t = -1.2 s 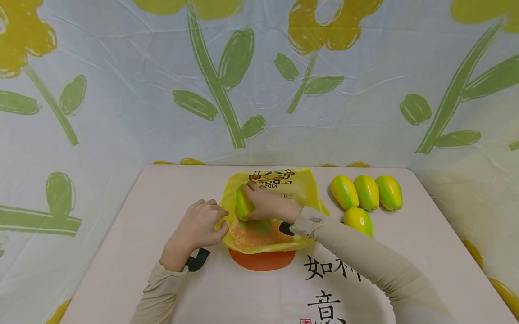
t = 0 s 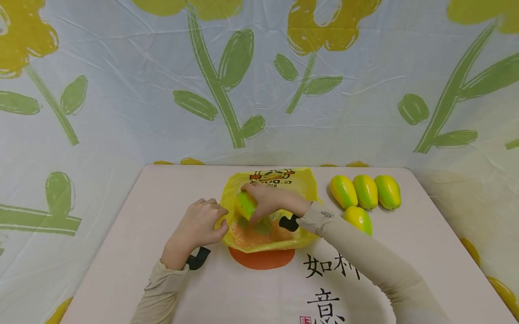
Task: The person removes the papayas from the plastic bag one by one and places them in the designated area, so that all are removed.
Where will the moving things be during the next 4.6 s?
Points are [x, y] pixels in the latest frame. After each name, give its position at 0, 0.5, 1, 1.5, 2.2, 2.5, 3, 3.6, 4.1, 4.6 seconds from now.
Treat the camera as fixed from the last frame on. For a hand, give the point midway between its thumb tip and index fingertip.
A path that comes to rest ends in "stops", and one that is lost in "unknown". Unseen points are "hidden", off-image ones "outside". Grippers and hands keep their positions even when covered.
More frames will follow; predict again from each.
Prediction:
yellow-green papaya: [246, 206] [262, 199] [287, 199] [343, 191] [394, 203] [395, 213] [388, 223] [386, 225] [383, 224] hidden
right hand: [245, 206] [262, 198] [292, 200] [351, 196] [401, 207] [400, 216] [391, 227] [388, 230] [386, 229] unknown

